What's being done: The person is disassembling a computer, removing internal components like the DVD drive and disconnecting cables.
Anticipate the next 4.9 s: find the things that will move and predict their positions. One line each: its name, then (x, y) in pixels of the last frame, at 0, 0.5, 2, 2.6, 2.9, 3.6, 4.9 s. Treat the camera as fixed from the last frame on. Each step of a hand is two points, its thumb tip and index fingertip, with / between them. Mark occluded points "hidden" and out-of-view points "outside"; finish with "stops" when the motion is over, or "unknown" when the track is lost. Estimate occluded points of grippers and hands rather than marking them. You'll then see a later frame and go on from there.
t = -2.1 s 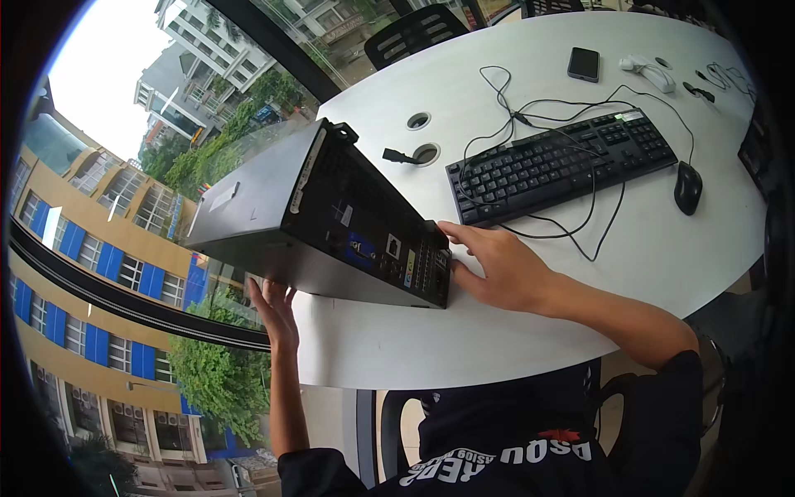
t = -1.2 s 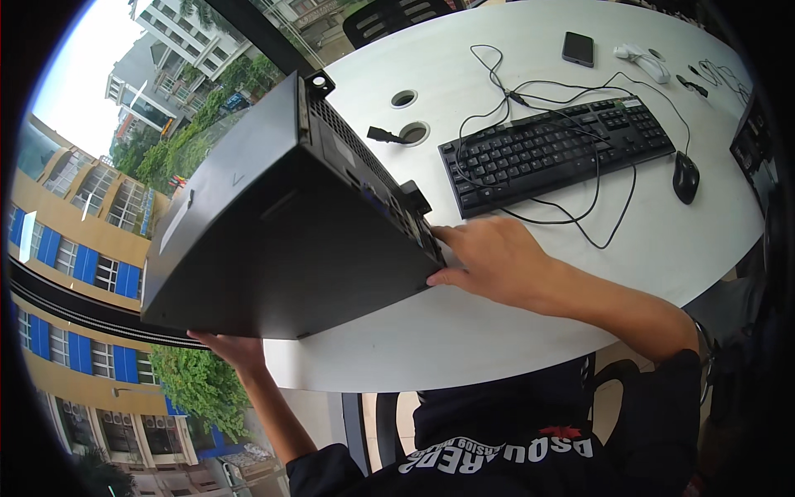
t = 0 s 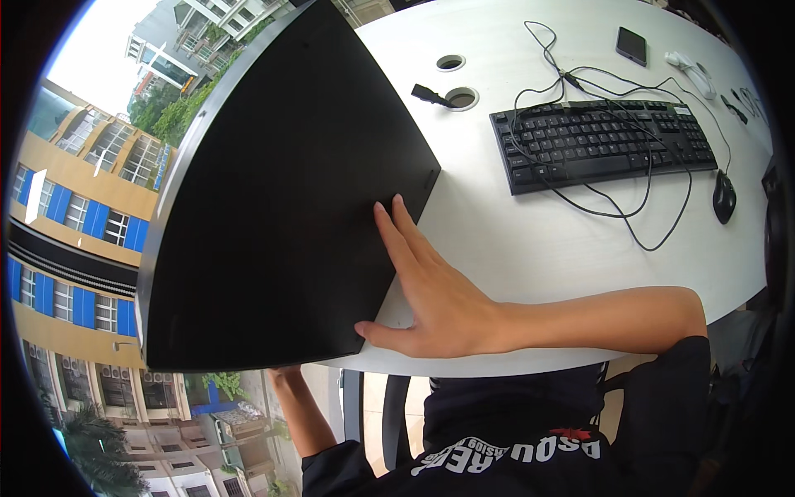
black desktop computer case: (280, 205) (284, 180) (321, 129) (328, 117) (331, 109) (336, 95) (306, 127)
computer side panel: hidden hidden hidden hidden hidden (324, 124) (318, 142)
left hand: (261, 372)/(265, 302) (339, 316)/(327, 264) (391, 205)/(349, 168) (287, 101)/(311, 87) (307, 92)/(329, 83) (264, 150)/(283, 159) (294, 259)/(256, 238)
right hand: (370, 321)/(392, 205) (352, 176)/(386, 133) (405, 201)/(396, 120) (426, 287)/(433, 190) (377, 287)/(409, 186) (386, 225)/(436, 131) (381, 218)/(426, 147)

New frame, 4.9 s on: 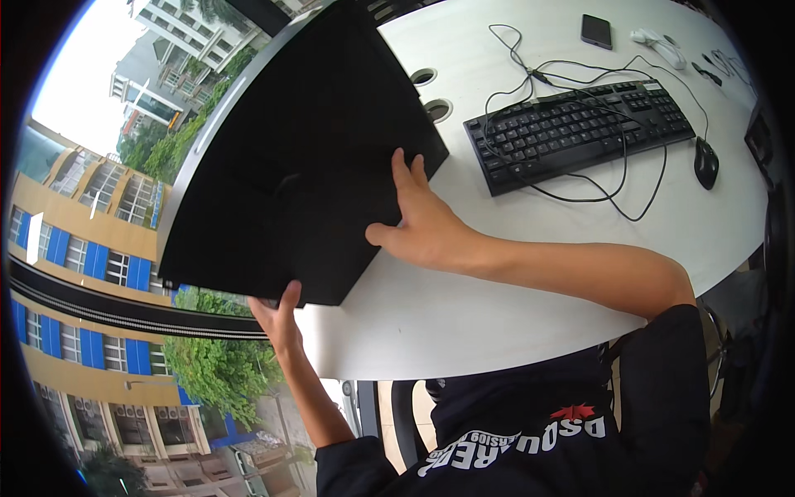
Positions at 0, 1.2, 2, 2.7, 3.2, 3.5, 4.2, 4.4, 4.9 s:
black desktop computer case: (292, 155) (251, 189) (249, 192) (239, 208) (236, 211) (224, 203) (240, 214) (255, 207) (265, 207)
computer side panel: (304, 168) (274, 204) (266, 208) (262, 219) (260, 221) (270, 218) (303, 203) (341, 190) (419, 225)
left hand: (294, 280)/(257, 264) (145, 277)/(172, 245) (145, 283)/(171, 245) (145, 300)/(170, 244) (152, 297)/(169, 245) (152, 294)/(168, 246) (157, 288)/(170, 244) stops
right hand: (369, 234)/(406, 161) (260, 250)/(262, 166) (260, 272)/(260, 167) (262, 272)/(266, 167) (257, 278)/(263, 165) (262, 281)/(271, 167) (313, 288)/(309, 160) (346, 287)/(355, 158) (497, 275)/(461, 181)

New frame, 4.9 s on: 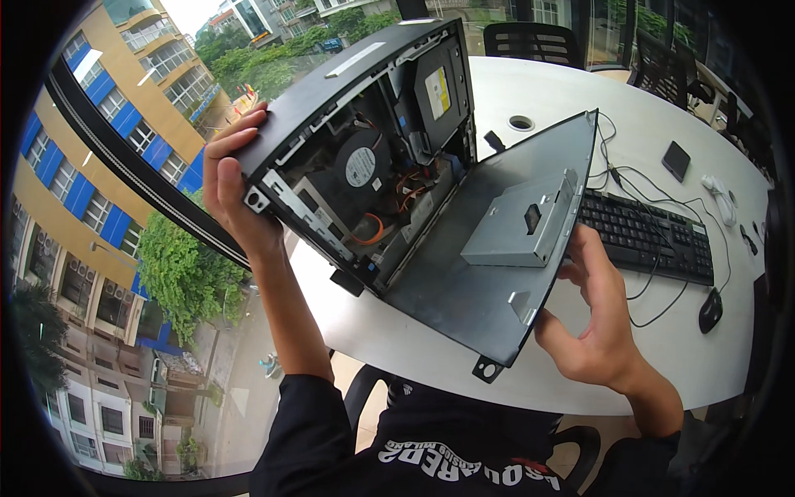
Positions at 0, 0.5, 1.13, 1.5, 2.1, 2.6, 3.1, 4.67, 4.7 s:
black desktop computer case: (366, 155) (371, 154) (364, 157) (358, 139) (369, 141) stops
computer side panel: (497, 242) (509, 268) (489, 284) (455, 281) (437, 280) (440, 292) (437, 294) (440, 288) (440, 288)
left hand: (217, 160)/(251, 131) (327, 241)/(267, 202) (320, 225)/(280, 189) (294, 199)/(278, 170) (305, 179)/(294, 152) (303, 177)/(300, 160) (298, 176)/(297, 160) (291, 166)/(299, 160) (291, 165)/(299, 159)
right hand: (536, 311)/(546, 226) (574, 314)/(557, 275) (524, 361)/(518, 315) (425, 375)/(434, 347) (407, 347)/(414, 328) (409, 365)/(415, 345) (421, 381)/(419, 359) (442, 389)/(426, 391) (445, 387)/(426, 392)

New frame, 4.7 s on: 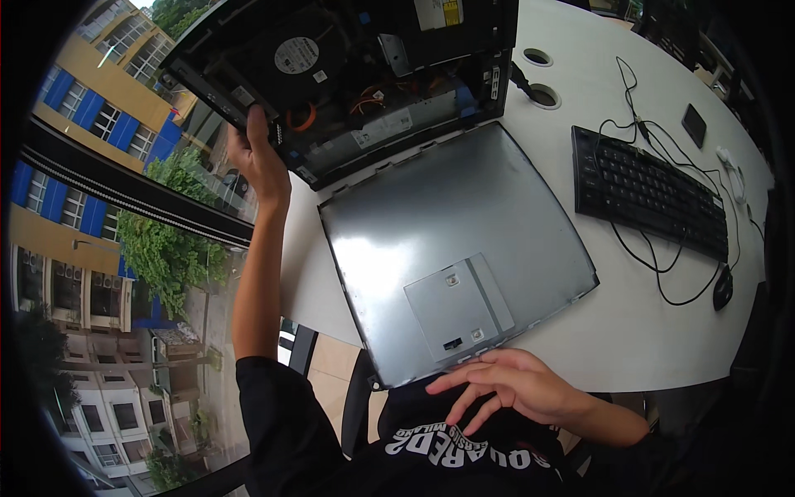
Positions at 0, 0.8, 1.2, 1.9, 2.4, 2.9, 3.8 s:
left hand: (249, 109)/(260, 101) (255, 109)/(264, 95) (258, 109)/(266, 97) (312, 125)/(275, 103) (297, 145)/(264, 105) (246, 177)/(239, 135) (260, 153)/(243, 134)
right hand: (467, 376)/(442, 377) (454, 364)/(437, 375) (452, 356)/(425, 371) (479, 371)/(426, 361) (553, 346)/(531, 327) (498, 422)/(472, 415) (491, 422)/(472, 416)

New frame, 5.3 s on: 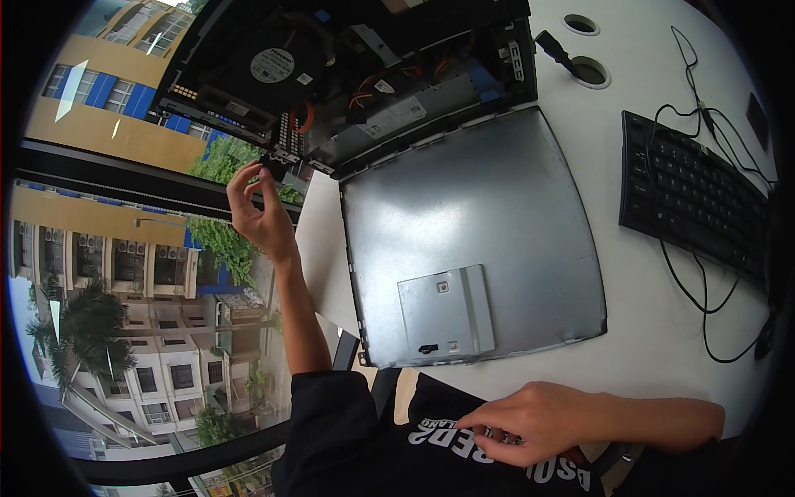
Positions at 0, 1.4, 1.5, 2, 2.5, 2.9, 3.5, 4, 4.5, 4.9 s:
left hand: (267, 172)/(255, 165) (292, 137)/(266, 128) (289, 138)/(265, 129) (295, 143)/(268, 137) (305, 153)/(271, 139) (272, 192)/(247, 187) (311, 166)/(297, 154) (330, 160)/(316, 145) (328, 158)/(314, 136) (323, 175)/(311, 150)

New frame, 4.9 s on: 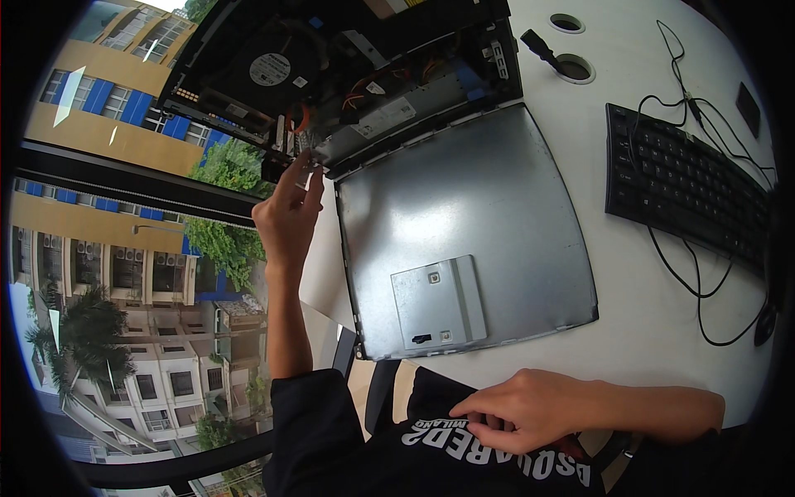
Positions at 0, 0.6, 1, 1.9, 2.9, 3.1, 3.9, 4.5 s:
perforated metal slot cover: (308, 157) (350, 225) (357, 245) (372, 264) (362, 265) (367, 262) (369, 272) (373, 310)
left hand: (318, 176)/(306, 151) (339, 253)/(339, 228) (353, 273)/(354, 248) (352, 296)/(351, 279) (349, 247)/(352, 238) (341, 244)/(339, 239) (357, 250)/(360, 240) (362, 292)/(370, 278)
right hand: (475, 431)/(459, 417) (477, 431)/(464, 417) (478, 431)/(464, 418) (478, 431)/(464, 417) (480, 431)/(462, 418) (480, 432)/(461, 419) (480, 424)/(457, 414) (483, 210)/(468, 199)

